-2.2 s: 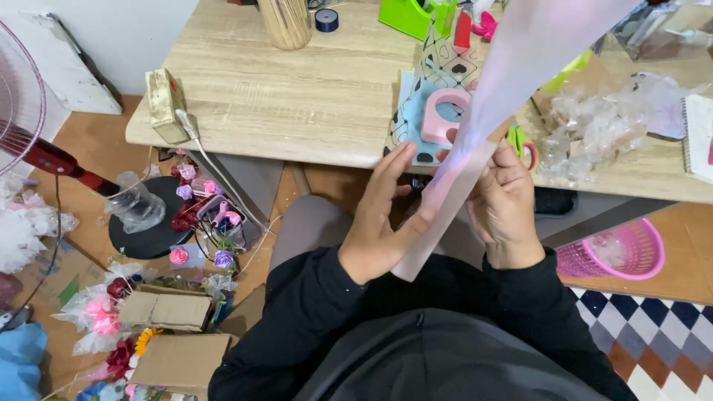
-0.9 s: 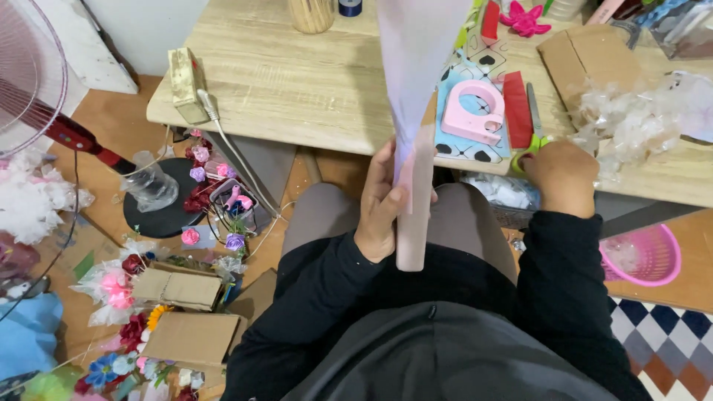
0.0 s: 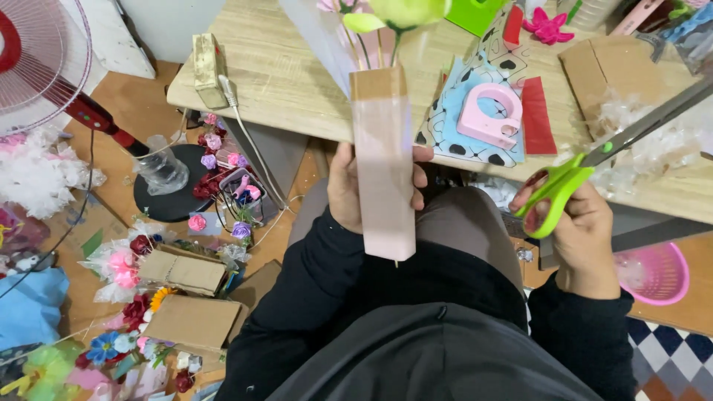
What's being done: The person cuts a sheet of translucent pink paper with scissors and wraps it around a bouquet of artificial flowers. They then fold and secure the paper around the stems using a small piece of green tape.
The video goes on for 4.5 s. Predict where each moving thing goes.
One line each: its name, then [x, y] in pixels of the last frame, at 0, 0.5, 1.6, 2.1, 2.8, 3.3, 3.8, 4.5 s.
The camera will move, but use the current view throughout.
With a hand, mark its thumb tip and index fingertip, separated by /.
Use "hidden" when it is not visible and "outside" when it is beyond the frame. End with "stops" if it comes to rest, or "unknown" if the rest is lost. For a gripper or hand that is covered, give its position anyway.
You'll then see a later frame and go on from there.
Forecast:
artificial flower bouquet with pink-wrapped cardboard base: [381, 117] [371, 119] [410, 156] [416, 147] [419, 144] [422, 156] [430, 124] [413, 128]
green-handled scissors: [590, 162] [480, 221] [457, 237] [461, 233] [459, 235] [461, 230] [458, 231] [444, 233]
translucent pink paper sheet: hidden hidden [412, 51] [431, 44] [427, 45] [430, 47] [413, 51] [371, 70]
translucent lavender paper sheet with white stripes: [317, 39] [341, 56] [391, 69] [401, 68] [400, 67] [406, 69] [400, 68] [306, 84]
left hand: [344, 143]/[417, 139] [361, 148]/[385, 127] [397, 166]/[373, 109] [403, 160]/[379, 104] [409, 161]/[382, 103] [411, 167]/[389, 112] [412, 161]/[390, 106] [381, 129]/[392, 102]
right hand: [539, 203]/[534, 183] [488, 302]/[479, 249] [516, 309]/[440, 279] [524, 304]/[444, 279] [529, 297]/[445, 276] [525, 293]/[445, 271] [514, 299]/[440, 269] [490, 301]/[435, 272]

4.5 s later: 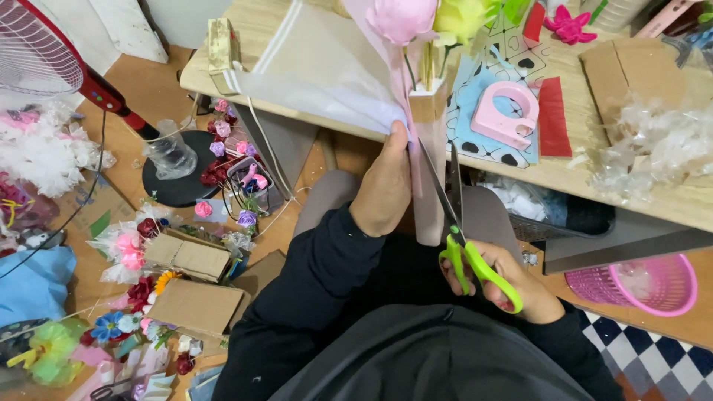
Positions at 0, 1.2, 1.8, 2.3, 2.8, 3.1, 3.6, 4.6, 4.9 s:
artificial flower bouquet with pink-wrapped cardboard base: [429, 123] [531, 61] [665, 75] [418, 120] [429, 123] [447, 129] [464, 133] [475, 125] [469, 132]
green-handled scissors: [455, 231] [468, 231] [481, 223] [466, 234] [467, 235] [471, 230] [488, 230] [471, 232] [469, 228]
translucent pink paper sheet: [390, 61] [481, 61] [552, 76] [391, 64] [405, 68] [426, 68] [447, 65] [458, 51] [459, 54]
translucent lavender paper sheet with white stripes: [323, 72] [354, 71] [388, 114] [312, 76] [316, 60] [345, 55] [378, 61] [411, 70] [423, 68]
translucent yellow paper sheet: hidden [448, 39] [498, 46] hidden hidden hidden hidden hidden hidden
left hand: [397, 122]/[408, 95] [422, 144]/[426, 127] [457, 160]/[471, 133] [393, 112]/[401, 94] [427, 157]/[408, 94] [433, 176]/[419, 108] [447, 184]/[440, 117] [448, 195]/[442, 127] [440, 191]/[440, 129]
right hand: [498, 301]/[443, 269] [514, 302]/[454, 273] [508, 294]/[454, 260] [511, 302]/[453, 274] [521, 297]/[449, 277] [522, 300]/[450, 269] [543, 293]/[469, 260] [506, 299]/[456, 277] [507, 290]/[459, 273]

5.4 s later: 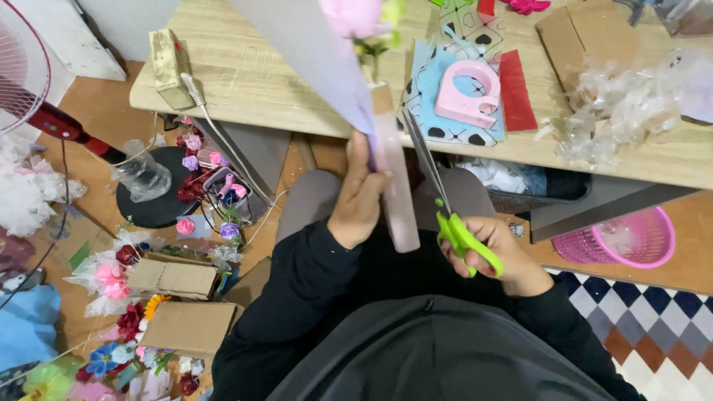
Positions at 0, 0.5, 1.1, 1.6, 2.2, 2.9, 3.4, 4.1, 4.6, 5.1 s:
artificial flower bouquet with pink-wrapped cardboard base: [384, 123] [379, 119] [419, 133] [455, 127] [457, 134] [461, 145] [480, 143] [455, 234] [469, 201] [474, 185]
green-handled scissors: [442, 207] [528, 73] [516, 108] stops
translucent pink paper sheet: [354, 89] [324, 18] [347, 48] [396, 77] [412, 73] [391, 80] [366, 84] [408, 95] [393, 93] [367, 98]
translucent lavender paper sheet with white stripes: [312, 56] [283, 44] [299, 65] [317, 61] [337, 61] [303, 81] [300, 86] [330, 80] [305, 81] [272, 46]
translucent yellow paper sheet: hidden hidden hidden hidden hidden [448, 47] [416, 78] [492, 67] [478, 78] [452, 78]
left hand: [386, 172]/[358, 119] [382, 173]/[352, 114] [416, 185]/[398, 128] [397, 152]/[383, 113] [416, 165]/[401, 132] [408, 146]/[397, 132] [413, 155]/[400, 144] [426, 177]/[417, 156] [423, 184]/[416, 161] [406, 178]/[400, 157]
right hand: [468, 264]/[447, 246] [516, 109]/[542, 105] [418, 212]/[442, 133] [468, 196]/[445, 151] [436, 181]/[473, 132] [461, 172]/[466, 143] [491, 183]/[476, 164] [447, 217]/[462, 132] [472, 199]/[448, 185] [484, 197]/[459, 181]

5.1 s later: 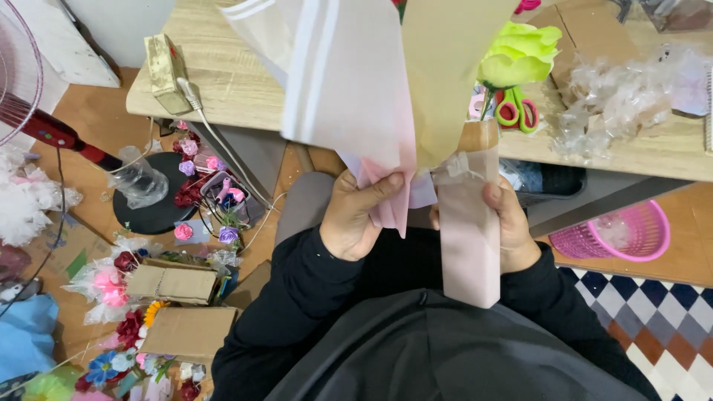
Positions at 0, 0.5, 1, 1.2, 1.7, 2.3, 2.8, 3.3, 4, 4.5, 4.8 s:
artificial flower bouquet with pink-wrapped cardboard base: [470, 178] [471, 168] [490, 162] [497, 158] [555, 91] [333, 63] stops
translucent pink paper sheet: [362, 95] [349, 89] [325, 86] [302, 81] [107, 96] [121, 79] [202, 108] [287, 84] [318, 87] [356, 78] [294, 65]
translucent lavender paper sheet with white stripes: [267, 45] [292, 78] [273, 81] [269, 86] [122, 130] [159, 87] [278, 91] [403, 170] [380, 70] [439, 76] [604, 63]
translucent yellow paper sheet: [446, 72] [432, 65] [399, 64] [399, 62] [143, 53] [263, 59] [374, 63] [430, 63] [446, 69] [516, 75] [635, 83]
strip of clear tape: [455, 169] [444, 168] [426, 162] [428, 162] [241, 133] hidden hidden hidden hidden hidden [547, 117]
left hand: [403, 173]/[396, 152] [388, 172]/[381, 153] [363, 168]/[355, 143] [360, 165]/[351, 140] [215, 156]/[197, 134] [275, 159]/[281, 141] [334, 162]/[352, 160] [360, 152]/[319, 141] [390, 155]/[388, 162] [370, 166]/[382, 155] [312, 143]/[313, 123]
right hand: [480, 189]/[455, 175] [484, 191]/[457, 179] [522, 181]/[455, 172] [533, 188]/[456, 148] [578, 97]/[537, 86] [354, 64]/[359, 37] [394, 157]/[378, 126] [402, 151]/[406, 144] [424, 155]/[426, 150] [491, 128]/[502, 124] [629, 101]/[634, 106]

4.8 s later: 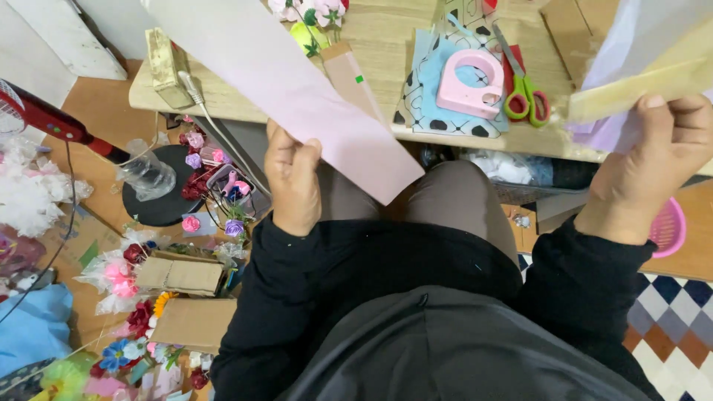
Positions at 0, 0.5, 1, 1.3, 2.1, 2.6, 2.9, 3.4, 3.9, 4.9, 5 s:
translucent pink paper sheet: [278, 78] [436, 27] [452, 24] [481, 33] [447, 24] [440, 58] stops
translucent lavender paper sheet with white stripes: [624, 56] [688, 36] [602, 32] [471, 30] [442, 63] [477, 5] [459, 16] outside [242, 40] [441, 257] [433, 269]
translucent yellow paper sheet: [657, 78] outside outside [630, 16] [646, 3] [674, 1] outside outside [462, 20] [328, 152] [326, 154]
strip of clear tape: [560, 114] [609, 59] hidden hidden hidden hidden hidden hidden hidden hidden hidden
left hand: [314, 143]/[315, 122] [427, 54]/[418, 64] [441, 52]/[428, 57] [459, 58]/[446, 57] [433, 73]/[447, 57] [411, 62]/[431, 35] [466, 51]/[456, 51] [343, 49]/[329, 30] [253, 86]/[261, 91] [405, 127]/[391, 160] [392, 128]/[379, 162]
right hand: [650, 97]/[655, 102] [680, 98]/[689, 97] [615, 122]/[628, 63] [575, 85]/[558, 56] [536, 44]/[534, 41] [577, 23]/[569, 31] [540, 31]/[533, 25] [544, 27]/[535, 43] [448, 79]/[489, 29] [447, 142]/[458, 141] [447, 149]/[459, 148]

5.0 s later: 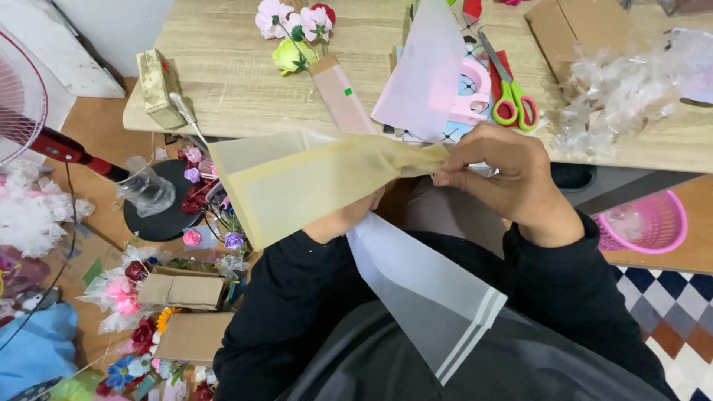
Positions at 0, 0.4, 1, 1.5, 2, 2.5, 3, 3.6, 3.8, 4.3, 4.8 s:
translucent pink paper sheet: [421, 72] [421, 72] [421, 72] [421, 72] [421, 72] [421, 72] [539, 70] [611, 74] [579, 90] [467, 132] [463, 177]
translucent lavender paper sheet with white stripes: [423, 290] [400, 303] [324, 265] [341, 253] [354, 254] [411, 256] [409, 251] [409, 243] [424, 243] [432, 288] [423, 312]
translucent yellow paper sheet: [312, 180] [326, 178] [230, 165] [272, 146] [273, 147] [338, 115] [343, 96] [396, 88] [392, 122] [400, 119] [413, 141]
strip of clear tape: hidden [481, 172] outside [627, 108] hidden hidden hidden hidden hidden hidden hidden
left hand: [377, 151]/[367, 183] [316, 153]/[312, 191] [292, 153]/[288, 202] [326, 150]/[322, 195] [335, 153]/[337, 166] [381, 157]/[372, 188] [370, 157]/[372, 165] [393, 162]/[385, 114] [405, 161]/[405, 156] [423, 187]/[417, 135] [411, 183]/[432, 165]
right hand: [432, 172]/[443, 170] [473, 181]/[488, 175] [707, 90]/outside [636, 116]/[631, 101] [639, 119]/[645, 89] [677, 65]/[706, 61] [482, 174]/[495, 111] [562, 142]/[564, 107] [449, 217]/[434, 187] [436, 224]/[421, 206] [466, 170]/[491, 112]

